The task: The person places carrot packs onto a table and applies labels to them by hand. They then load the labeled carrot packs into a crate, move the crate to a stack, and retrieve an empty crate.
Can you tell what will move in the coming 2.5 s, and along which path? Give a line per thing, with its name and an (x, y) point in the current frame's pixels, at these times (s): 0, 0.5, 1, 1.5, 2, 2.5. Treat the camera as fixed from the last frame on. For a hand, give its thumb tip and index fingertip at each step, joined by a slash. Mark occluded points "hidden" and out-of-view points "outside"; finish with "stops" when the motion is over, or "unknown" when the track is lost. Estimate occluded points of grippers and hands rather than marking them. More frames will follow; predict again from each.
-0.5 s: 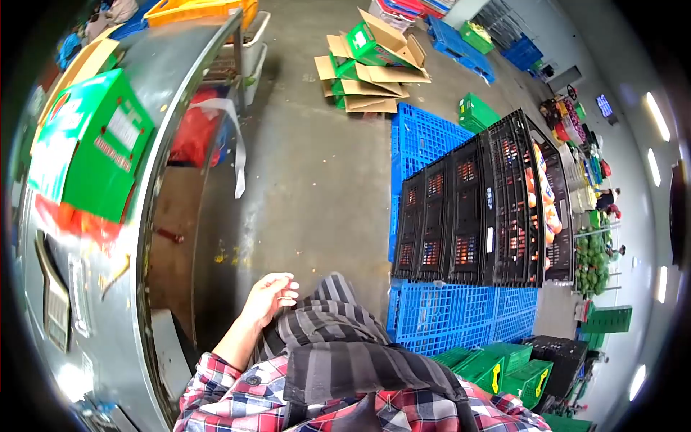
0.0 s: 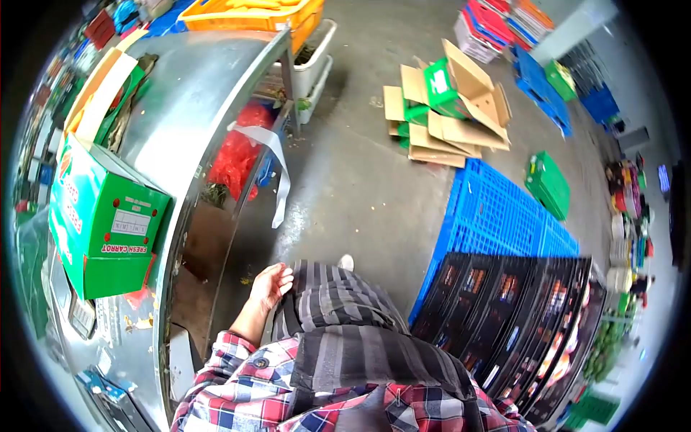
white label backing strip: (278, 151) (278, 151) (278, 155) (276, 159) (290, 147) (284, 121)
left hand: (278, 264)/(282, 264) (270, 153)/(272, 156) (264, 134)/(261, 143) (259, 148)/(257, 152) (284, 127)/(293, 130) (303, 85)/(304, 78)
right hand: (407, 333)/(403, 330) (404, 233)/(402, 235) (405, 214)/(404, 219) (397, 188)/(396, 192) (370, 90)/(369, 95) (312, 104)/(314, 108)

